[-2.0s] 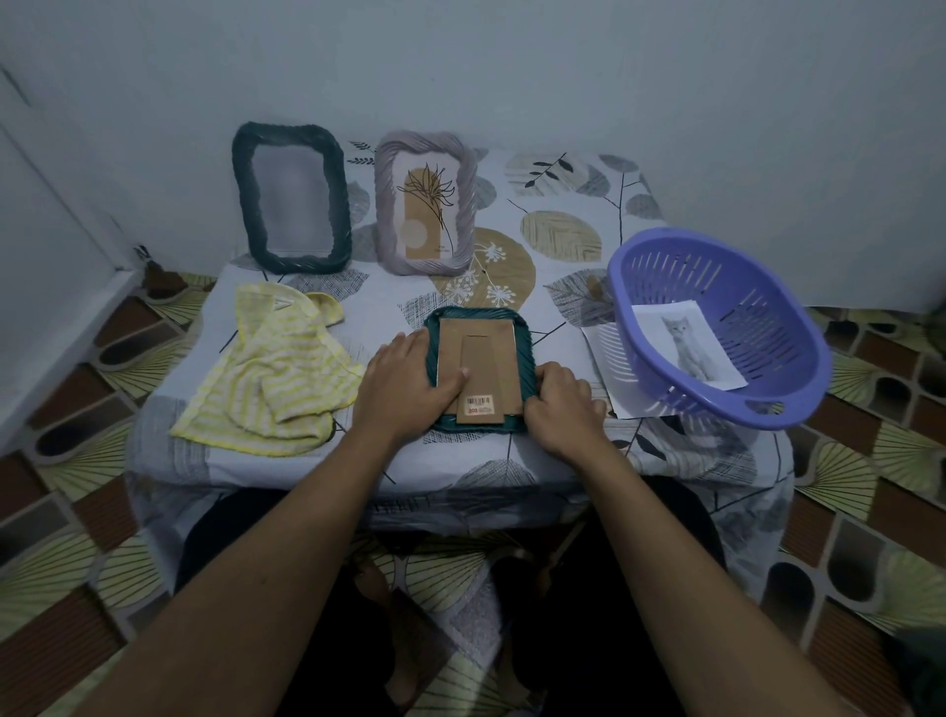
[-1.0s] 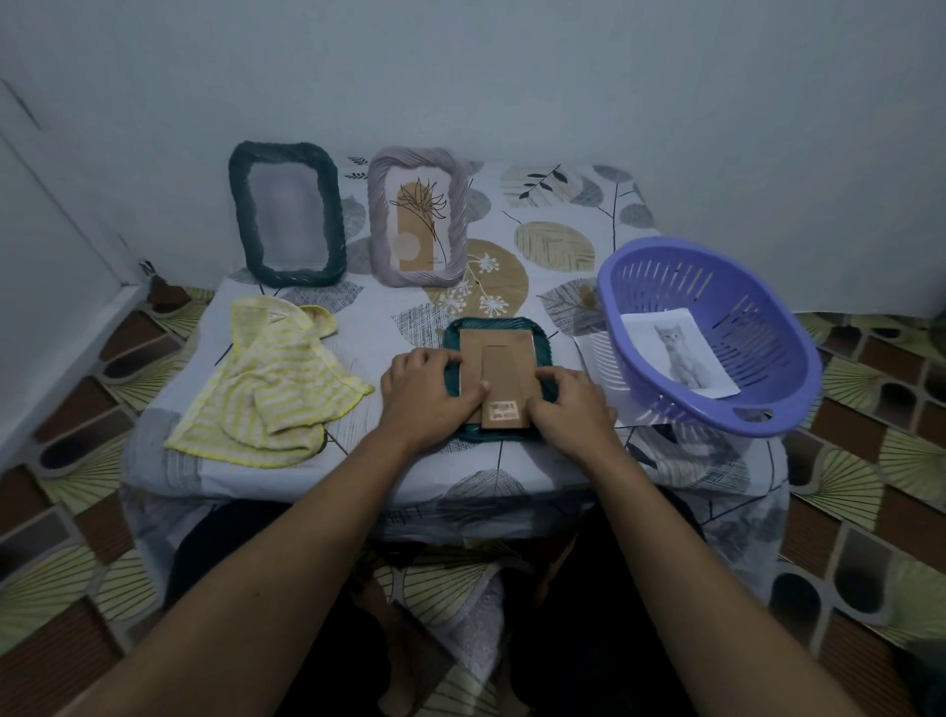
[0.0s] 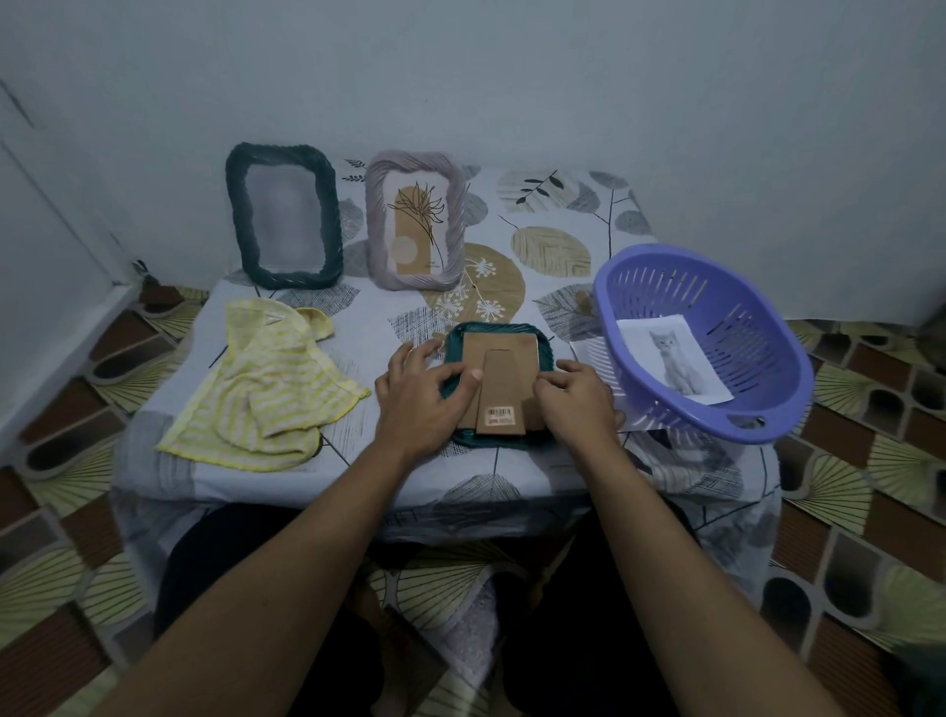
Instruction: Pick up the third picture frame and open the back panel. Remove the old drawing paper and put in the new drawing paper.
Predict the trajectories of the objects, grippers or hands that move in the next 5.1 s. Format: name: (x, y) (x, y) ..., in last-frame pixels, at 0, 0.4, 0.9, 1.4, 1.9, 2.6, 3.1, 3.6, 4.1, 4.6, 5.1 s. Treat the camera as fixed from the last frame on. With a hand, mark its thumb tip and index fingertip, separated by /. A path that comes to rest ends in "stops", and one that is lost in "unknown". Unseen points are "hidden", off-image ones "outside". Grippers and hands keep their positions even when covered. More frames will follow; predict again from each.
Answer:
brown cardboard back panel: (500, 381) (499, 375) (497, 364) (425, 357) (370, 383) stops
blank-backed white paper: hidden hidden hidden (481, 369) (481, 369) (481, 369) (498, 377) (504, 369) (525, 341) (595, 351) (625, 380)
left hand: (476, 371)/(467, 363) (467, 365)/(466, 354) (471, 350)/(464, 338) (396, 356)/(386, 342) (343, 380)/(329, 364) (425, 370)/(432, 359) (486, 363)/(457, 332) (489, 355)/(481, 326) (491, 321)/(474, 284) (563, 344)/(543, 319) (580, 344)/(579, 352)
right hand: (541, 380)/(529, 374) (530, 376)/(528, 370) (542, 368)/(536, 360) (465, 360)/(464, 347) (384, 409)/(402, 375) (477, 378)/(471, 357) (538, 384)/(545, 362) (540, 383)/(543, 362) (586, 349)/(570, 321) (631, 362)/(628, 351) (630, 343)/(631, 340)

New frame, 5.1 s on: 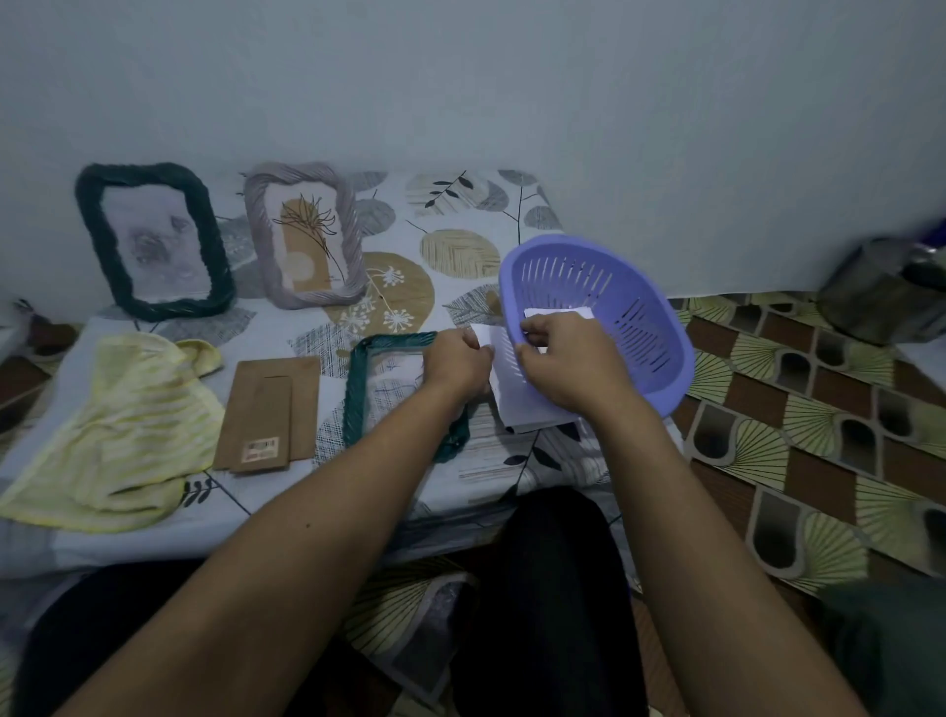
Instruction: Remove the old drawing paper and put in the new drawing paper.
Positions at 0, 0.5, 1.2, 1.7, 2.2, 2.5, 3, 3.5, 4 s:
blank-backed white paper: (516, 381) (519, 393) (514, 402) stops
cat drawing paper: (565, 316) (565, 316) (557, 340) (546, 338) (494, 296) (401, 347) (355, 384) (367, 406) (362, 403)
left hand: (485, 347)/(482, 355) (468, 361)/(477, 354) (501, 335)/(502, 351) (503, 334)/(503, 349) (456, 342)/(460, 340) (402, 361)/(408, 357) (355, 389)/(352, 378) (373, 409)/(362, 397) (374, 406)/(363, 391)
right hand: (522, 343)/(527, 339) (507, 350)/(511, 338) (560, 379)/(572, 368) (560, 381)/(582, 367) (529, 328)/(536, 338) (435, 346)/(435, 313) (402, 377)/(426, 325) (430, 411)/(438, 377) (431, 409)/(434, 377)

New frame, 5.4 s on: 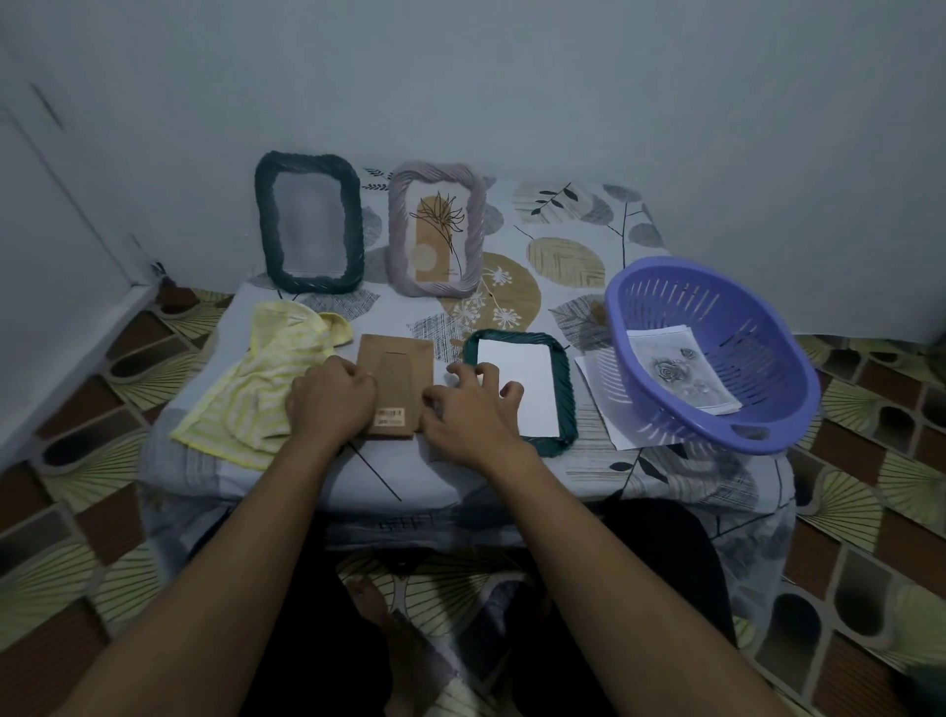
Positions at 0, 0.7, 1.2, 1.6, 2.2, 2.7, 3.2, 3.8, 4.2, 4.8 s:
small green picture frame: (519, 392) (519, 392) (519, 392) (519, 392) (519, 392) (513, 394) (513, 394) (506, 393) (496, 391) (491, 392)
brown cardboard back panel: (393, 384) (459, 332) (518, 371) (516, 382) (514, 389) (512, 391) (512, 392) (505, 391) (495, 390) (492, 391)
left hand: (365, 374)/(357, 375) (419, 336)/(416, 330) (486, 364)/(479, 360) (488, 376)/(478, 369) (486, 383)/(476, 376) (484, 378)/(472, 365) (485, 370)/(476, 356) (489, 387)/(471, 387) (466, 383)/(457, 363) (468, 352)/(465, 351)
right hand: (428, 404)/(427, 399) (507, 352)/(506, 334) (556, 389)/(561, 377) (560, 395)/(559, 384) (553, 400)/(557, 391) (556, 397)/(561, 382) (549, 395)/(552, 375) (533, 406)/(548, 386) (526, 394)/(541, 366) (498, 378)/(508, 350)

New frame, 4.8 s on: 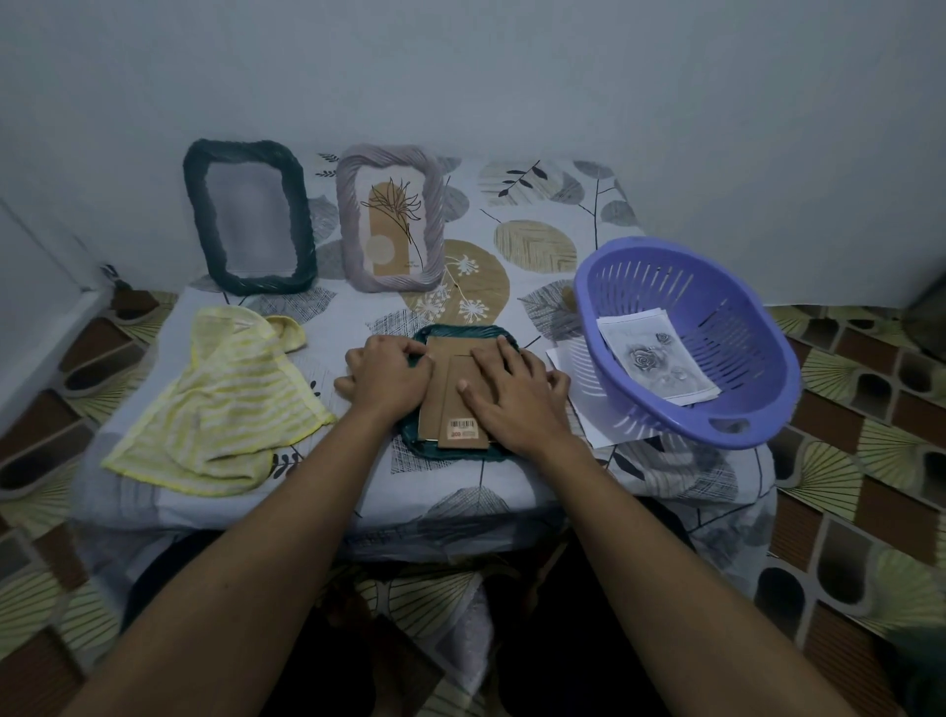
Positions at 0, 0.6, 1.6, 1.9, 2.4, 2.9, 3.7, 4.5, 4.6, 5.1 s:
left hand: (431, 350)/(428, 350) (427, 343)/(422, 352) (428, 336)/(429, 330) (417, 333)/(431, 332) (415, 350)/(408, 336) (449, 399)/(407, 346) (450, 398)/(407, 345) (451, 403)/(427, 352) stops
right hand: (463, 378)/(474, 346) (460, 380)/(473, 346) (461, 381)/(473, 347) (460, 381)/(472, 348) (461, 380)/(473, 348) (474, 371)/(472, 346) (489, 355)/(513, 330) (486, 356)/(512, 337) stops

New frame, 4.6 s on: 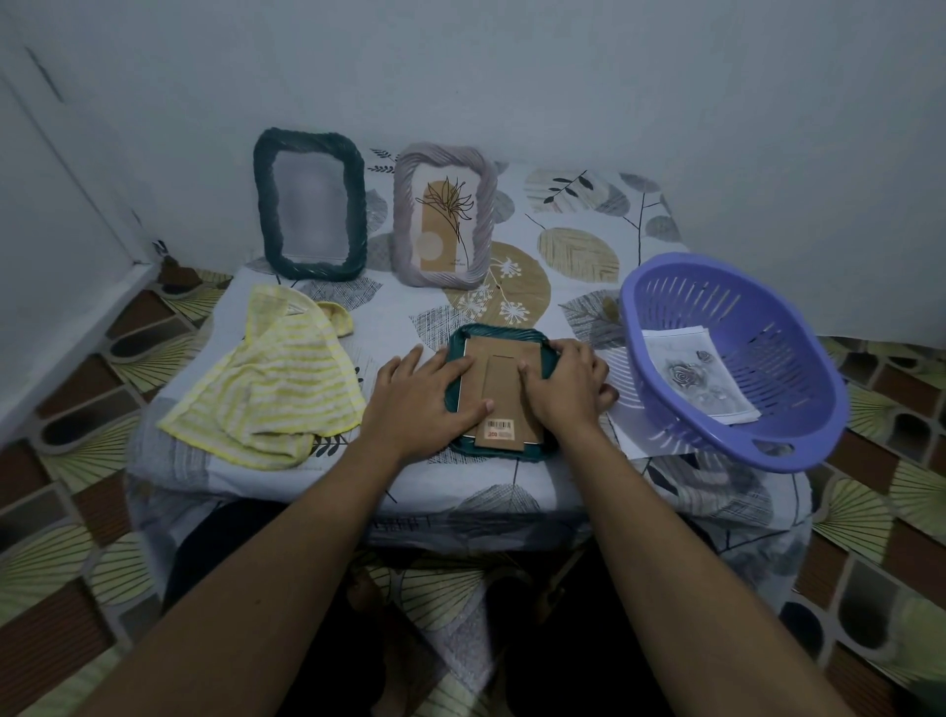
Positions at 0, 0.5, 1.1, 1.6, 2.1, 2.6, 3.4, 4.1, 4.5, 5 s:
left hand: (490, 399)/(468, 351) (489, 399)/(469, 352) (489, 398)/(469, 351) (490, 399)/(468, 353) (490, 399)/(468, 352) (490, 400)/(468, 353) (468, 443)/(467, 396) (470, 432)/(461, 416) (469, 412)/(465, 403) (480, 385)/(451, 345)
right hand: (525, 357)/(551, 342) (525, 357)/(549, 343) (523, 357)/(546, 342) (524, 357)/(538, 347) (541, 355)/(551, 341) (517, 384)/(518, 351) stops

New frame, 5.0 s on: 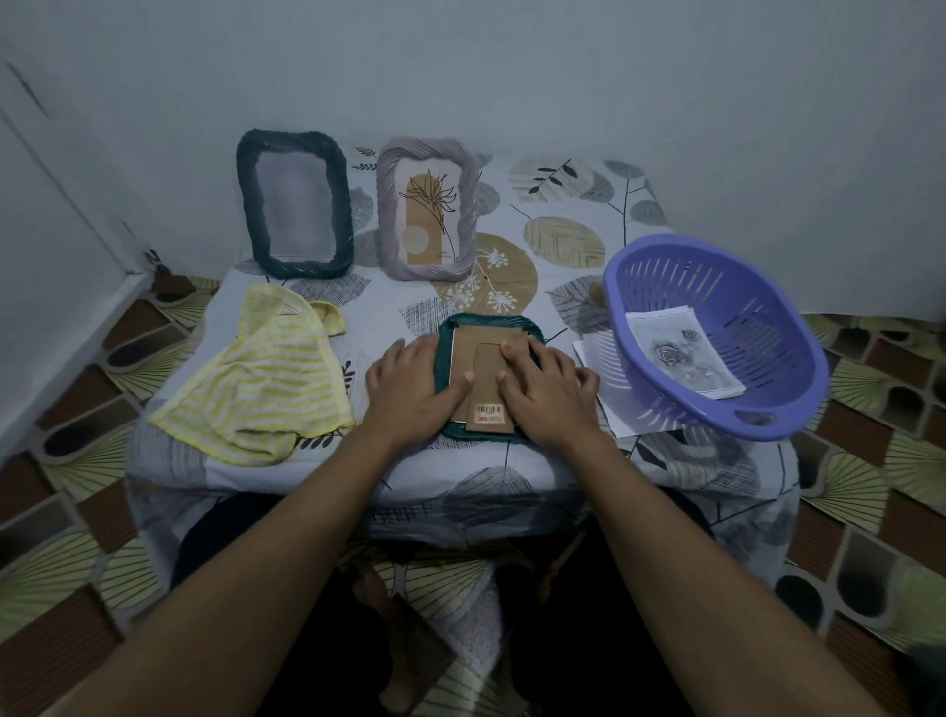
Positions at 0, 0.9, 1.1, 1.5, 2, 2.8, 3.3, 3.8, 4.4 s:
left hand: (469, 372)/(440, 335) (486, 382)/(437, 334) stops
right hand: (503, 369)/(505, 340) (523, 389)/(524, 357) (529, 409)/(540, 390) (529, 418)/(544, 414) (532, 418)/(539, 418) (531, 419)/(541, 417) (527, 422)/(554, 422) (528, 416)/(547, 397) (532, 420)/(550, 399)

